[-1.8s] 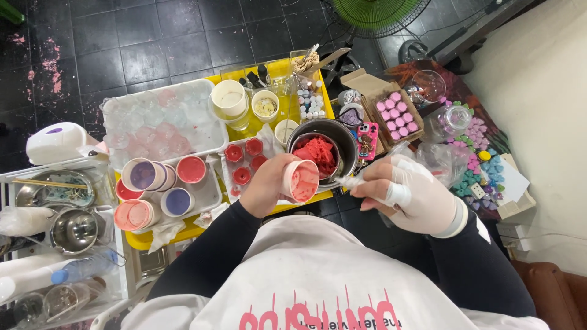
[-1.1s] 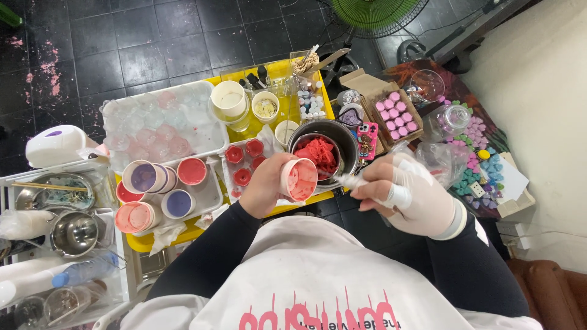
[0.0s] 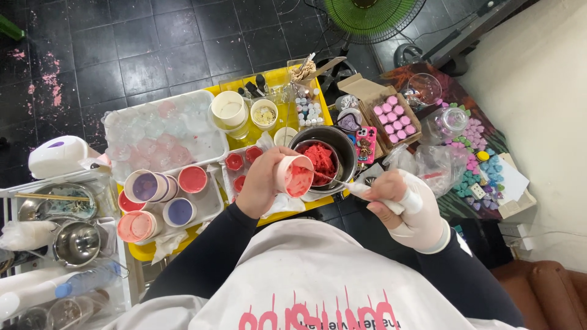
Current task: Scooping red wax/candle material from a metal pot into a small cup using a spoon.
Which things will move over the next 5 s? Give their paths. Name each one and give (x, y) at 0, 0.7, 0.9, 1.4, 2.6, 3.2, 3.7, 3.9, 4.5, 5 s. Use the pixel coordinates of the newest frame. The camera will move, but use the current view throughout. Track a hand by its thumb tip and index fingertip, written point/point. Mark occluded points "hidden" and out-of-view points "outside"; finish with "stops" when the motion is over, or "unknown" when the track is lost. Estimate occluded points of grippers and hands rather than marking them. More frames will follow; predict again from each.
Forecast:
white paper cup with red wax: (294, 176) (296, 173) (294, 164) (294, 158) (294, 151) stops
metal spoon with white wrapped handle: (352, 187) (355, 187) (350, 186) (345, 174) (345, 168) (343, 169) (344, 171) (345, 166) (332, 181) (340, 176)
left hand: (277, 154)/(297, 156) (278, 151)/(294, 151) (272, 145)/(292, 141) (269, 140)/(291, 131) (278, 130)/(293, 134) (284, 134)/(296, 134) (278, 132)/(296, 133) (276, 127)/(295, 135) (268, 124)/(287, 134) (278, 125)/(292, 133)
right hand: (363, 209)/(372, 200) (368, 201)/(375, 198) (363, 198)/(369, 198) (359, 184)/(364, 183) (366, 175)/(363, 170) (361, 176)/(360, 170) (362, 179)/(361, 175) (363, 172)/(363, 170) (347, 181)/(348, 186) (358, 167)/(351, 174)

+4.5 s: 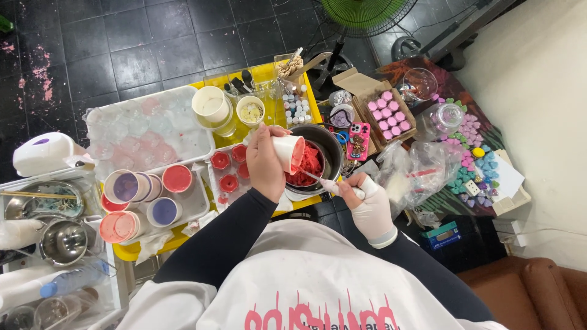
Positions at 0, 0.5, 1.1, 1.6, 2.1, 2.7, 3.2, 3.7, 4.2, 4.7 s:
white paper cup with red wax: (289, 153) (291, 152) (286, 153) (275, 153) (272, 159) (273, 162) (273, 157) (278, 148) (263, 148) (265, 149)
metal spoon with white wrapped handle: (327, 184) (335, 179) (349, 173) (323, 180) (322, 181) (325, 180) (350, 163) (342, 166) (327, 178) (324, 176)
left hand: (261, 127)/(280, 137) (271, 128)/(286, 136) (267, 129)/(281, 136) (247, 130)/(268, 137) (242, 137)/(263, 142) (242, 140)/(263, 144) (243, 140)/(265, 137) (255, 133)/(269, 131) (233, 136)/(253, 131) (236, 136)/(258, 129)
right hand: (342, 185)/(343, 189) (353, 170)/(347, 177) (370, 174)/(367, 179) (331, 195)/(328, 184) (328, 199)/(323, 191) (335, 199)/(328, 193) (364, 173)/(362, 165) (362, 175)/(355, 167) (335, 198)/(327, 190) (334, 199)/(322, 187)

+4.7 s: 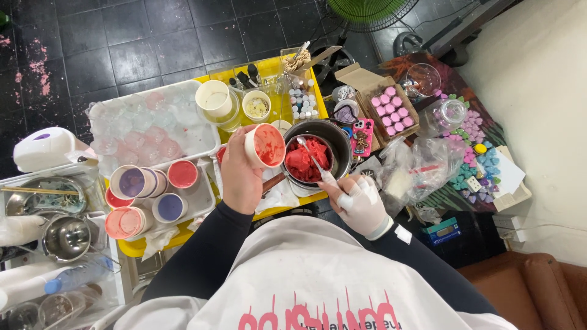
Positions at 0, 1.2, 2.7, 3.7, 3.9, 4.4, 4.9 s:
white paper cup with red wax: (265, 146) (271, 146) (262, 151) (285, 155) (285, 158) (280, 164) (283, 154)
metal spoon with white wrapped handle: (324, 173) (326, 176) (353, 163) (334, 172) (325, 175) (321, 180) (326, 171)
left hand: (235, 133)/(257, 126) (243, 133)/(263, 127) (236, 140)/(254, 133) (265, 135)/(286, 128) (266, 132)/(287, 131) (264, 138)/(281, 142) (264, 130)/(281, 132)
right hand: (334, 196)/(322, 184) (333, 202)/(321, 188) (372, 164)/(363, 161) (347, 182)/(344, 173) (329, 194)/(328, 185) (336, 184)/(339, 189) (350, 163)/(338, 168)

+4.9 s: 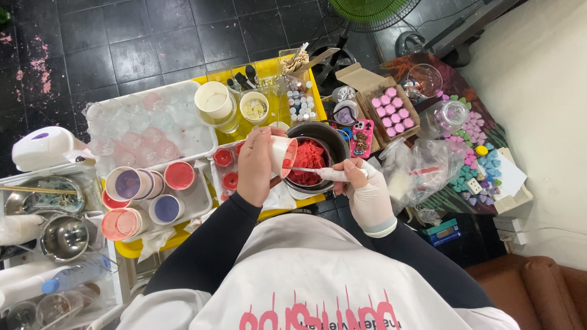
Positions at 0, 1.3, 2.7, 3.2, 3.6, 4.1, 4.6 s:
white paper cup with red wax: (283, 156) (275, 151) (285, 160) (283, 180) (286, 189) (285, 194) (282, 204)
metal spoon with white wrapped handle: (326, 173) (341, 184) (350, 182) (303, 207) (316, 228) (305, 221) (318, 230)
left hand: (264, 132)/(281, 134) (252, 129)/(270, 130) (264, 135)/(292, 135) (272, 151)/(293, 159) (277, 158)/(298, 166) (295, 207)/(292, 179) (288, 209)/(292, 185)
right hand: (350, 165)/(338, 170) (350, 207)/(342, 199) (375, 185)/(377, 177) (315, 228)/(311, 217) (345, 263)/(328, 254) (324, 249)/(311, 238) (351, 260)/(328, 253)

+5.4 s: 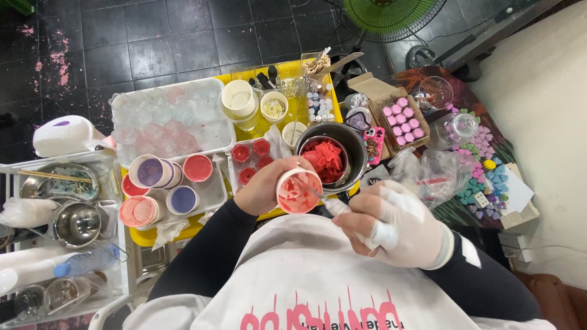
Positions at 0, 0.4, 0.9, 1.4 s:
metal spoon with white wrapped handle: (331, 204) (336, 206) (344, 204) (338, 196)
left hand: (294, 162)/(312, 177) (292, 157)/(309, 165) (291, 157)/(307, 166) (286, 156)/(303, 161)
right hand: (349, 227)/(341, 218) (355, 225)/(347, 216) (363, 230)/(355, 220) (356, 216)/(349, 206)

